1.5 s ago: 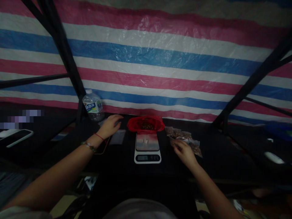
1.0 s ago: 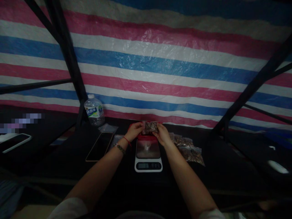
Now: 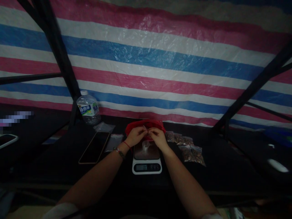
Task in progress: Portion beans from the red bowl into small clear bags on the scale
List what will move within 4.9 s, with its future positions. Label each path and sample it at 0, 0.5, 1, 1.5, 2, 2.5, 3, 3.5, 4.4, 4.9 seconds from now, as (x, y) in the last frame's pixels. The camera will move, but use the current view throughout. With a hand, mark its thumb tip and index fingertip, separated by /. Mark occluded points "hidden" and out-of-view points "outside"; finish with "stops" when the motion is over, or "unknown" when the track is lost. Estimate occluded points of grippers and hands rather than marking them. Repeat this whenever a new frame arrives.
small clear zip bag for beans: (148, 131) (149, 132) (148, 127) (149, 128) (146, 126) (141, 126) (144, 127) (144, 128) (114, 141) (117, 142)
left hand: (147, 132)/(147, 135) (146, 132)/(145, 135) (142, 127)/(142, 130) (138, 138)/(141, 139) (136, 134)/(140, 135) (131, 125)/(134, 124) (141, 131)/(140, 119) (136, 125)/(137, 118) (119, 131)/(123, 129) (116, 143)/(117, 145)
right hand: (149, 133)/(147, 133) (154, 131)/(153, 133) (152, 130)/(151, 125) (155, 128)/(155, 126) (150, 125)/(149, 122) (145, 124)/(141, 122) (150, 126)/(149, 123) (151, 129)/(150, 127) stops

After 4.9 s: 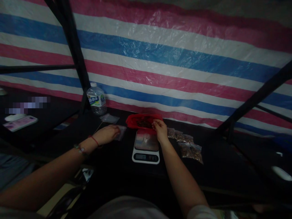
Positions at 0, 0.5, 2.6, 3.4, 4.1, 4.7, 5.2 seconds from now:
small clear zip bag for beans: (171, 133) (171, 133) (175, 122) (149, 123) (147, 121) (147, 124) (148, 124)
left hand: (119, 132)/(120, 135) (121, 136)/(124, 130) (136, 130)/(140, 129) (145, 121)/(147, 121) (145, 120)/(146, 121) (148, 124)/(148, 126) (148, 125)/(148, 128)
right hand: (154, 122)/(153, 121) (154, 122)/(154, 121) (169, 122)/(170, 120) (150, 126)/(150, 121) (151, 124)/(147, 122) (147, 127)/(145, 123) (149, 125)/(147, 127)

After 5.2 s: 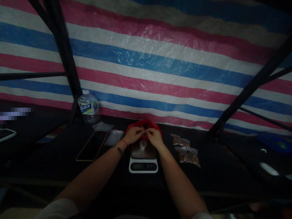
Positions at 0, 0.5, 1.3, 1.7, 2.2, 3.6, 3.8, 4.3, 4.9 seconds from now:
small clear zip bag for beans: (145, 131) (144, 128) (144, 130) (141, 126) (139, 127) (147, 123) (147, 125) (145, 124) (115, 134)
left hand: (144, 132)/(144, 135) (139, 129)/(141, 132) (135, 130)/(138, 129) (129, 120)/(132, 118) (131, 124)/(135, 123) (141, 127)/(138, 116) (143, 127)/(140, 118) (140, 122)/(138, 115) (117, 126)/(117, 126)
right hand: (146, 132)/(144, 134) (149, 129)/(147, 129) (149, 130)/(147, 128) (145, 126)/(143, 124) (144, 125)/(140, 123) (153, 126)/(153, 125) (151, 127)/(153, 125) (149, 128)/(149, 127) (152, 127)/(151, 126)

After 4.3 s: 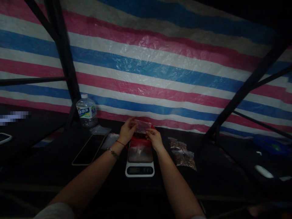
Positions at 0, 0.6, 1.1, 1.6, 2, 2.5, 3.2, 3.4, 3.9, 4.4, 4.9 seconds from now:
small clear zip bag for beans: (142, 127) (112, 137) (112, 143) (113, 144) (110, 142) stops
small clear zip bag for beans: (173, 143) (173, 143) (173, 143) (173, 143) (173, 142) (168, 128) (141, 132) (140, 129) (141, 133) stops
left hand: (138, 125)/(135, 119) (114, 129)/(115, 130) (119, 137)/(121, 131) (124, 139)/(121, 136) (121, 125)/(121, 125) (137, 129)/(140, 128) (139, 130)/(138, 133) (139, 126)/(139, 130) (141, 133)/(141, 134) (141, 133)/(142, 135) (140, 134)/(140, 137)
right hand: (146, 132)/(147, 130) (149, 130)/(148, 129) (148, 131)/(148, 130) (149, 130)/(149, 129) (168, 137)/(171, 135) (165, 130)/(164, 125) (142, 136)/(140, 128) (145, 134)/(145, 127) (141, 135)/(140, 131) (142, 134)/(140, 133) (143, 134)/(142, 137)

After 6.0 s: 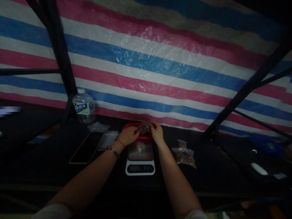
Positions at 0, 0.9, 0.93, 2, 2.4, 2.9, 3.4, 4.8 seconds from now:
small clear zip bag for beans: (145, 128) (146, 128) (146, 129) (144, 125) (145, 127) (109, 139) stops
small clear zip bag for beans: (179, 156) (179, 156) (179, 156) (179, 156) (179, 156) (179, 156) (179, 156) (142, 128)
left hand: (139, 132)/(138, 134) (140, 137)/(141, 139) (141, 137)/(141, 139) (142, 130)/(140, 126) (142, 124)/(141, 126) (111, 130)/(111, 132) (121, 136)/(119, 129) (138, 124)/(139, 123)
right hand: (151, 125)/(150, 123) (151, 124)/(148, 124) (151, 124)/(148, 124) (150, 126)/(149, 123) (150, 128)/(150, 130) (153, 128)/(153, 128) (155, 127)/(154, 127) (144, 126)/(143, 125)

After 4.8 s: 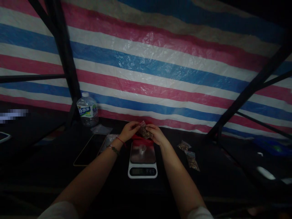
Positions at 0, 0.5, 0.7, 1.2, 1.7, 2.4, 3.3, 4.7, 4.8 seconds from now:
small clear zip bag for beans: (145, 131) (145, 129) (143, 130) (144, 134) (145, 134) (145, 135) (145, 131) (137, 129) (138, 129)
left hand: (141, 126)/(141, 125) (143, 130)/(142, 130) (143, 132)/(142, 133) (145, 132)/(143, 134) (145, 134)/(145, 136) (144, 136)/(145, 138) (140, 129)/(141, 130) (131, 129)/(136, 120) (131, 129)/(136, 120)
right hand: (146, 128)/(145, 127) (150, 131)/(148, 129) (145, 134)/(143, 129) (144, 134)/(142, 132) (146, 135)/(145, 136) (146, 136)/(145, 139) (148, 133)/(149, 124) (141, 126)/(138, 124) (142, 125)/(138, 122)

